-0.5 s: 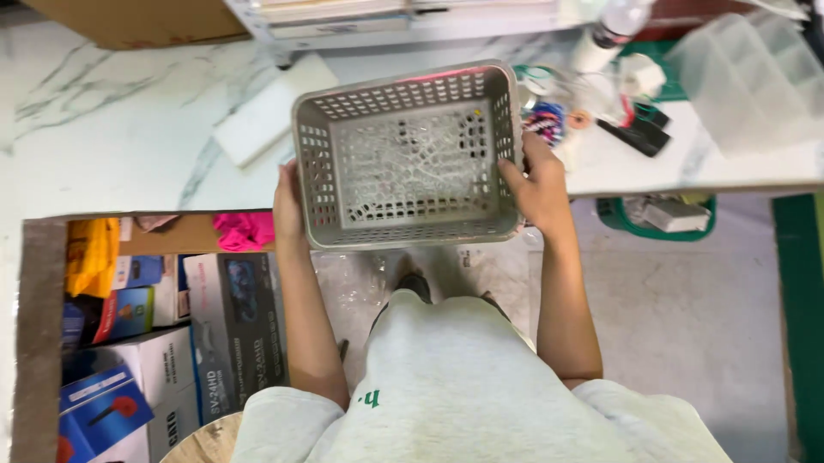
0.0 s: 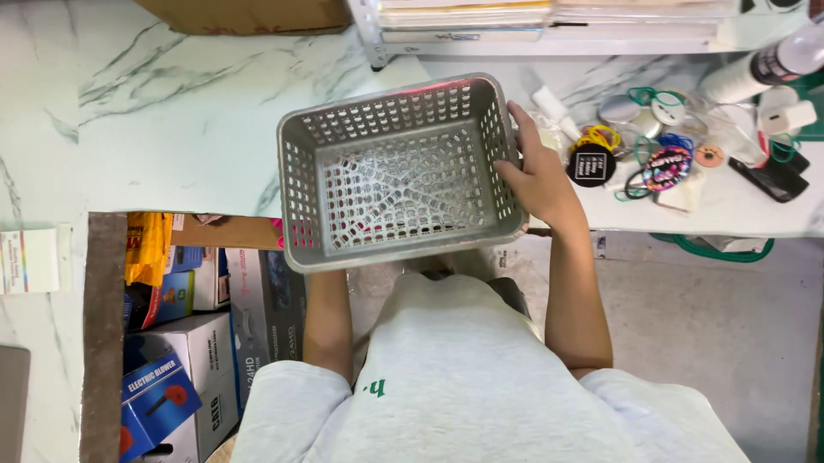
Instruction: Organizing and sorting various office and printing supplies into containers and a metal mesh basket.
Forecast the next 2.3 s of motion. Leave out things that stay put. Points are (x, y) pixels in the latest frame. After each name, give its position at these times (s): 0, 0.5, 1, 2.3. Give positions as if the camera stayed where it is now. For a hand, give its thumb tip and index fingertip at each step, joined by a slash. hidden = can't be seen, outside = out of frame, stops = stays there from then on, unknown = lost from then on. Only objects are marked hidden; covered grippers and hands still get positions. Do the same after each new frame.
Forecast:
gray perforated plastic basket: (402, 175) (395, 138) (413, 117) (481, 119)
left hand: (327, 166)/(311, 148) (302, 172)/(282, 143) (323, 153)/(318, 137) (783, 137)/(813, 96)
right hand: (499, 167)/(515, 101) (483, 139)/(498, 82) (493, 128)/(523, 80) outside

